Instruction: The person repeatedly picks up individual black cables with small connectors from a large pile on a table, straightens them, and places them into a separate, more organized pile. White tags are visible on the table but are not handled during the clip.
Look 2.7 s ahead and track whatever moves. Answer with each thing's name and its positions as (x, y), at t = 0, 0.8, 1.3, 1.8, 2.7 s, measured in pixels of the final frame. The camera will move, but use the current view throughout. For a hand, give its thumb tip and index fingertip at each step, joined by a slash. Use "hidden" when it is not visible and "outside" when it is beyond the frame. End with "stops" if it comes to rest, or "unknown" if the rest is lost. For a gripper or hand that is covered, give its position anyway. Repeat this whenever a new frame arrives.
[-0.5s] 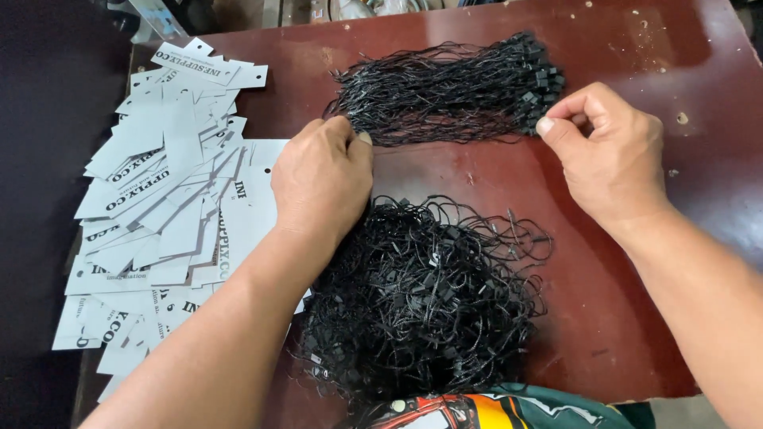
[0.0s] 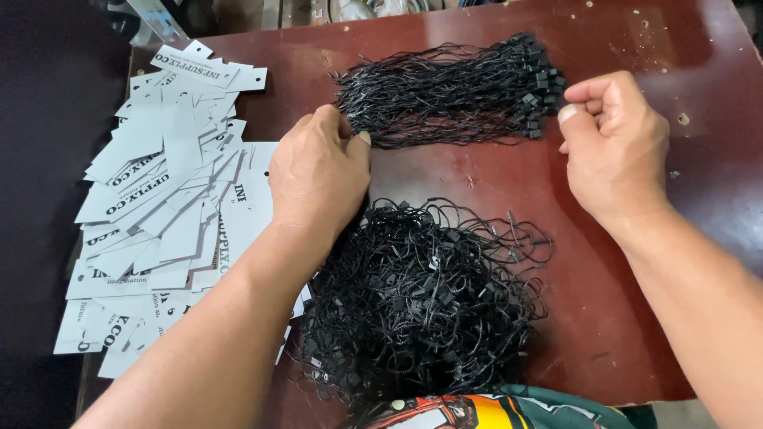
black cable with small connector: hidden hidden (477, 276) (490, 246) (498, 265)
left hand: (359, 137)/(343, 145) (455, 300)/(434, 262) (428, 282)/(423, 266) (429, 279)/(418, 248) (525, 307)/(528, 241)
right hand: (576, 109)/(569, 102) (516, 228)/(504, 231) (485, 283)/(483, 272) (517, 249)/(499, 240) (521, 257)/(512, 262)

